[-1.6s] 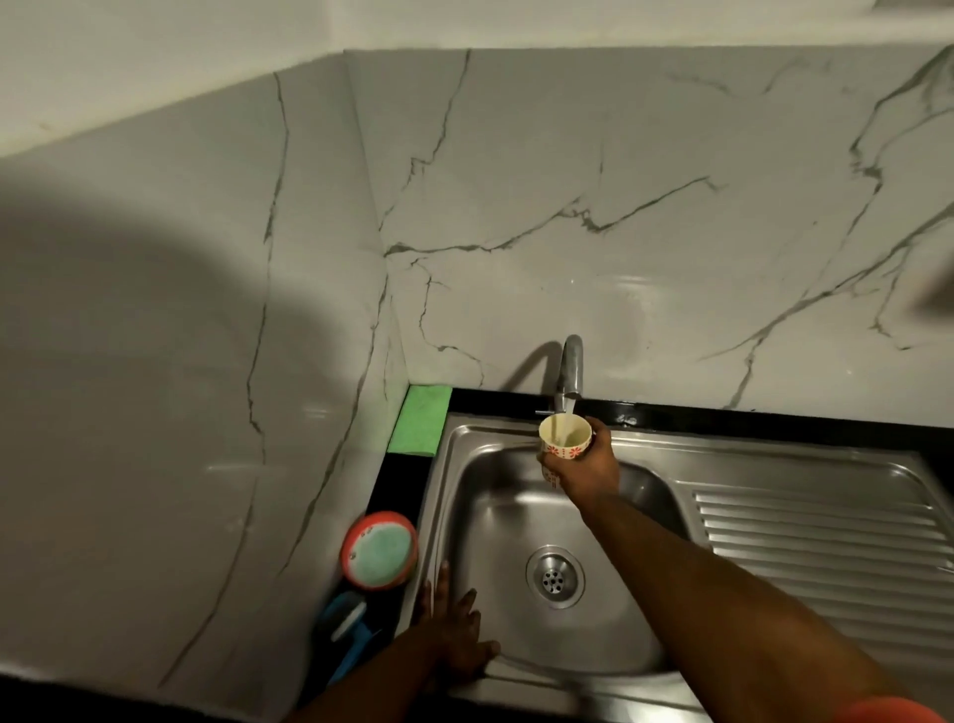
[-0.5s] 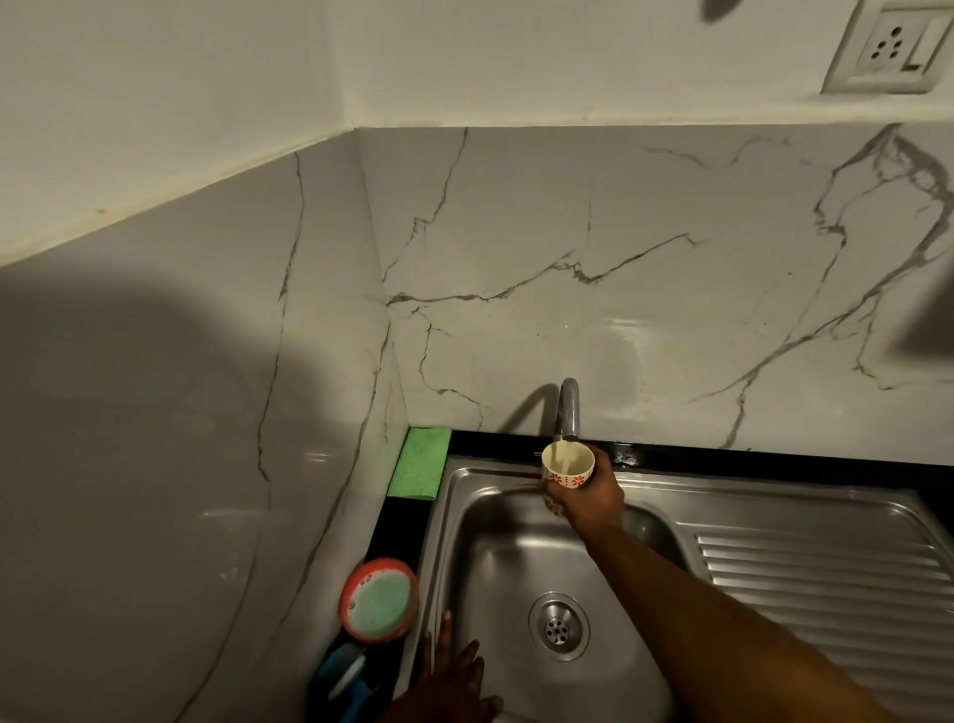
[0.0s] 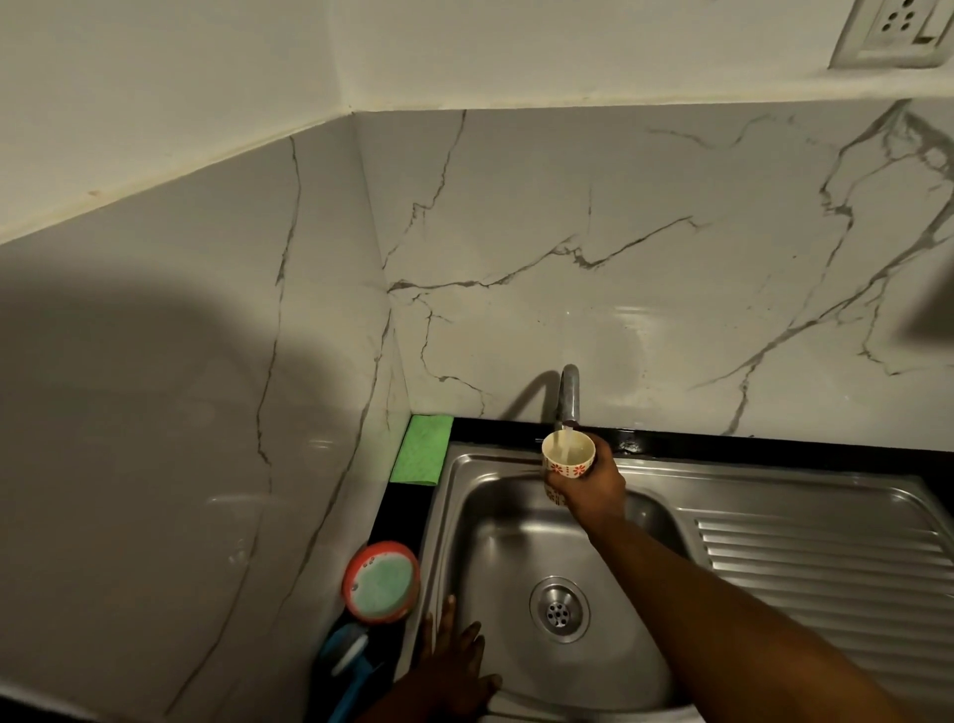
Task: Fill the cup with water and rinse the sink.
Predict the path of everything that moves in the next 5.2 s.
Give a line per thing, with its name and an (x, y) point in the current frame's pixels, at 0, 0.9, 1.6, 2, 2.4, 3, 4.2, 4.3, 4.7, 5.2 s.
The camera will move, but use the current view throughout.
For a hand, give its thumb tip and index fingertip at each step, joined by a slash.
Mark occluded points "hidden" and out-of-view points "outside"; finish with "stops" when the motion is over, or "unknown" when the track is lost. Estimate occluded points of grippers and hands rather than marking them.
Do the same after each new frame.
cream cup with red flowers: (566, 461) (567, 465) (568, 461) (572, 517) (516, 627) (508, 613) (522, 538) (526, 562) (555, 533) (555, 494)
left hand: (498, 677)/(478, 631) (455, 679)/(448, 611) (453, 683)/(445, 613) (456, 690)/(445, 615) (470, 671)/(453, 612) (476, 664)/(463, 604) (478, 664)/(464, 604) (477, 667)/(463, 606) (482, 666)/(465, 607) (487, 672)/(467, 610)
right hand: (544, 478)/(579, 441) (545, 484)/(578, 445) (544, 477)/(578, 441) (551, 548)/(577, 495) (521, 670)/(504, 599) (504, 654)/(501, 591) (512, 518)/(523, 535) (514, 538)/(527, 555) (531, 533)/(568, 516) (532, 506)/(565, 479)

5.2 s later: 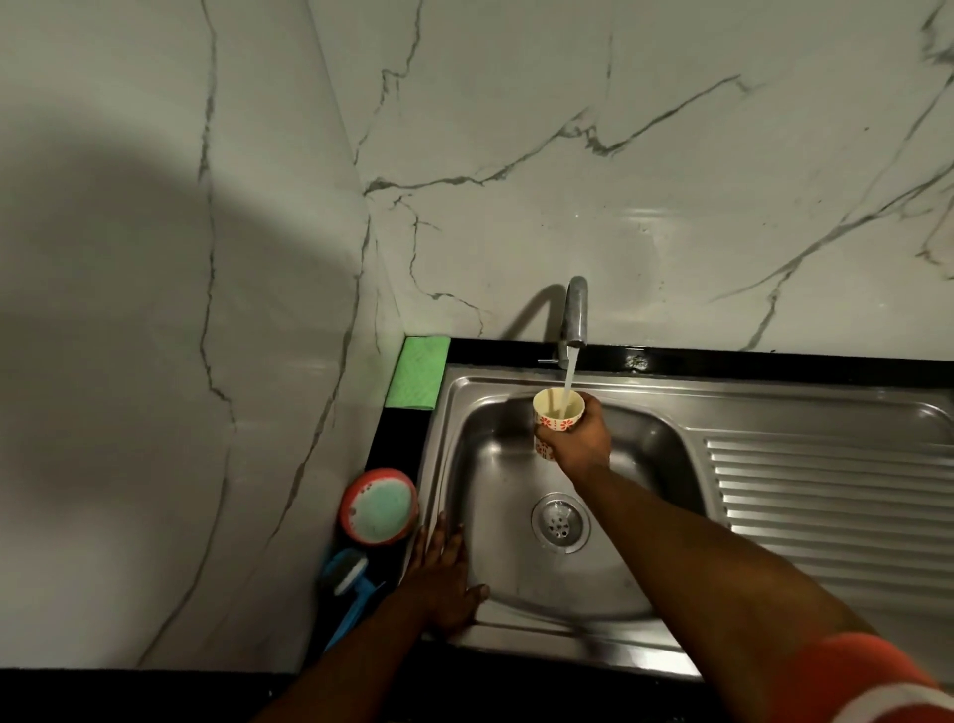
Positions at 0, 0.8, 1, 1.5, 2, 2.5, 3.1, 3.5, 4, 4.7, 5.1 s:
cream cup with red flowers: (558, 417) (565, 413) (565, 412) (566, 414) (569, 415) (571, 410) (570, 404) (574, 419) (549, 465) (587, 458) (621, 494)
right hand: (534, 431)/(569, 402) (539, 428)/(577, 397) (540, 426)/(579, 396) (541, 430)/(577, 397) (546, 430)/(582, 397) (546, 425)/(583, 395) (544, 420)/(582, 384) (548, 443)/(585, 405) (529, 466)/(554, 440) (568, 453)/(593, 442) (592, 487)/(633, 484)

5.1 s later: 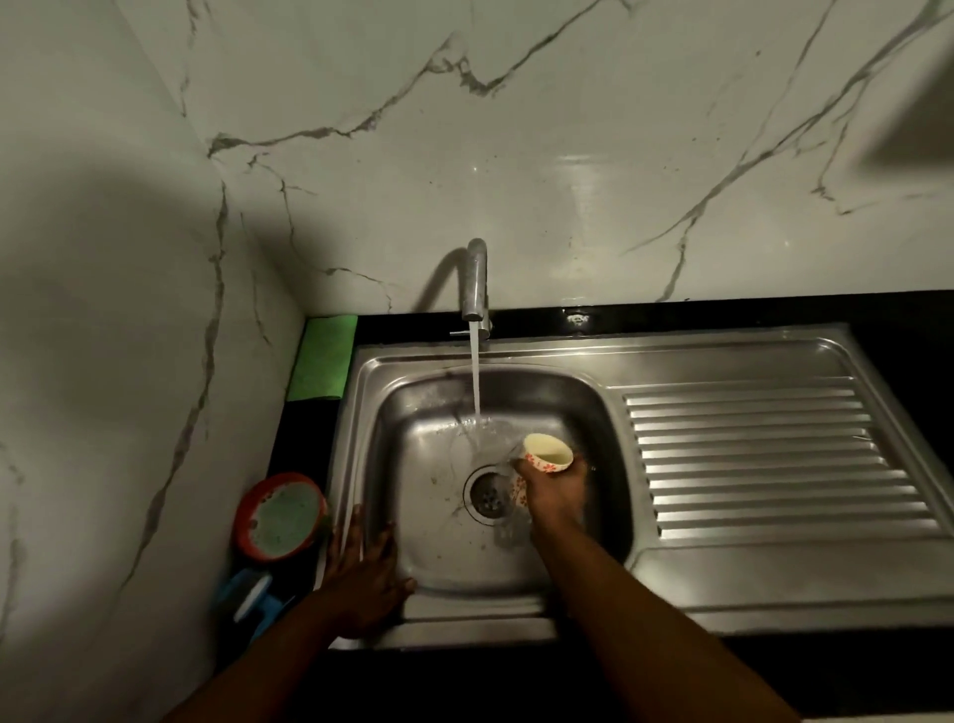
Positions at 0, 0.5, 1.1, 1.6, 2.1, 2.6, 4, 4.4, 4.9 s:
cream cup with red flowers: (543, 465) (575, 458) (502, 463) (476, 385) stops
left hand: (413, 580)/(399, 527) (415, 581)/(402, 526) (417, 579)/(397, 525) (414, 575)/(390, 524) (414, 572)/(387, 524) (435, 606)/(396, 528) stops
right hand: (512, 463)/(555, 453) (571, 432)/(581, 460) (474, 474)/(516, 441) (454, 408)/(488, 365) (459, 418)/(487, 364) stops

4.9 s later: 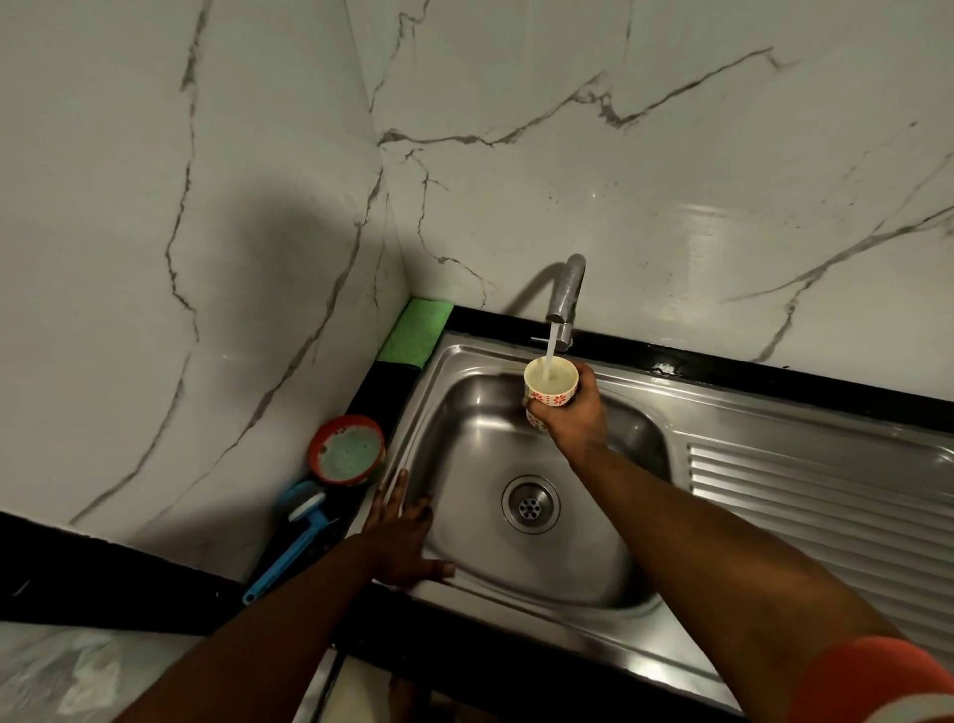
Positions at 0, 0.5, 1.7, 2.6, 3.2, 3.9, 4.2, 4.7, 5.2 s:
cream cup with red flowers: (550, 386) (550, 384) (549, 494) (586, 553) (673, 573) (714, 550) (712, 497) (651, 503) (521, 483)
left hand: (452, 572)/(439, 497) (452, 570)/(438, 494) (456, 553)/(451, 536) (536, 593)/(527, 599) (605, 608)/(601, 614) (658, 594)/(663, 590) (661, 582)/(662, 568) (549, 562)/(545, 516) (467, 549)/(462, 502)
right hand: (524, 406)/(562, 368) (526, 403)/(562, 364) (541, 535)/(547, 469) (601, 591)/(565, 515) (693, 620)/(654, 534) (717, 595)/(700, 506) (737, 524)/(715, 459) (640, 541)/(660, 472) (511, 477)/(522, 445)

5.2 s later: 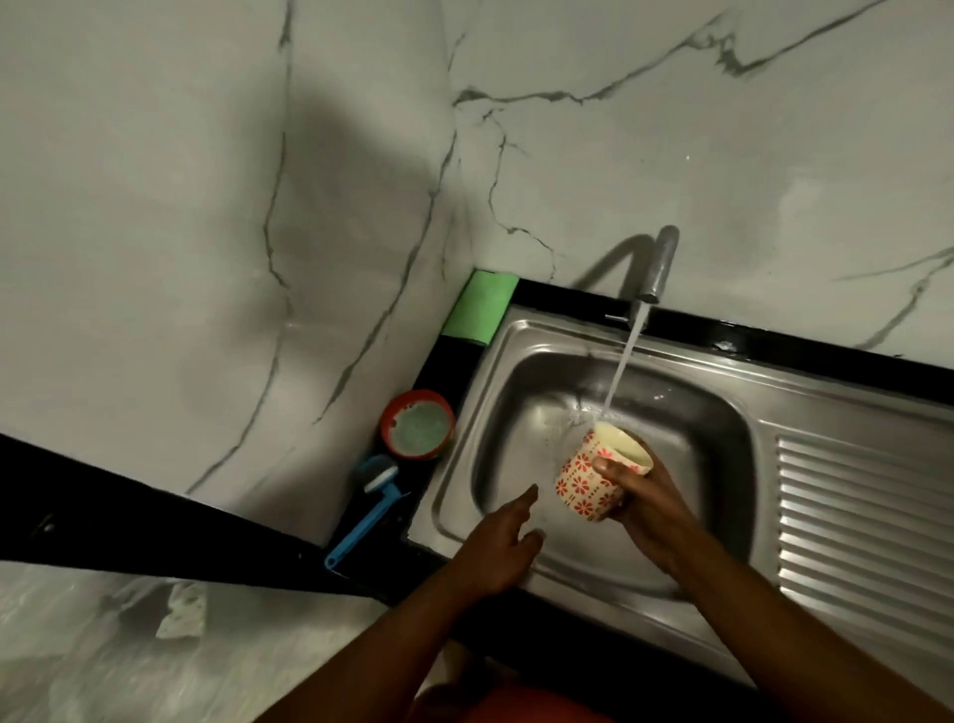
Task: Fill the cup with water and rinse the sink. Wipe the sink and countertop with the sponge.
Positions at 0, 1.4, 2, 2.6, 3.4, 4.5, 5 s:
cream cup with red flowers: (601, 471) (436, 355) stops
green sponge cloth: (480, 306) (480, 306) (480, 306) (480, 306) (480, 306) (481, 305) (530, 322)
chrome tap handle: (620, 318) (620, 318) (620, 318) (623, 320) (639, 331) (639, 314) (639, 314)
left hand: (540, 532)/(533, 484) (510, 500)/(512, 454) (546, 491)/(545, 448) (572, 417)/(562, 371) (568, 423)/(560, 375) (541, 448)/(540, 403) (533, 409)/(522, 396)
right hand: (594, 466)/(602, 432) (448, 387)/(441, 335) (610, 491)/(606, 462) (640, 326)/(634, 309) (640, 327)/(633, 308) (477, 311)/(505, 315) (540, 330)/(543, 310)

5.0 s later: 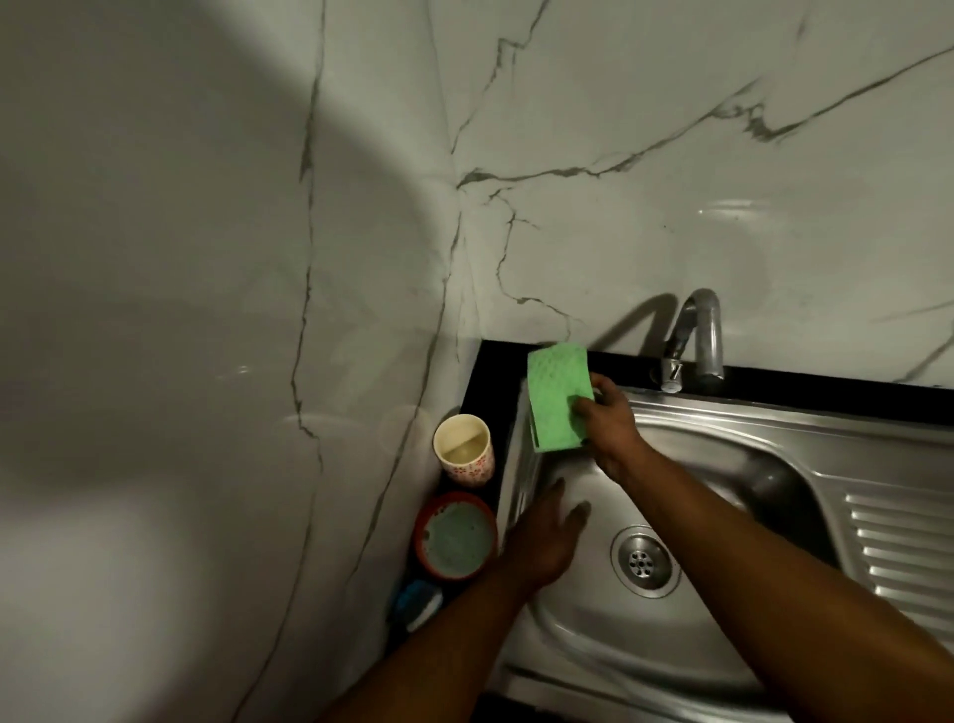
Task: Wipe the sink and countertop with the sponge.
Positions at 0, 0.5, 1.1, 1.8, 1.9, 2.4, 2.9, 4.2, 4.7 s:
green sponge cloth: (559, 397) (737, 571) outside outside outside outside outside outside outside
left hand: (586, 502)/(566, 482) (720, 565)/(714, 541) outside outside outside outside outside outside outside
right hand: (575, 408)/(574, 385) (763, 581)/(765, 554) outside outside outside outside outside outside outside

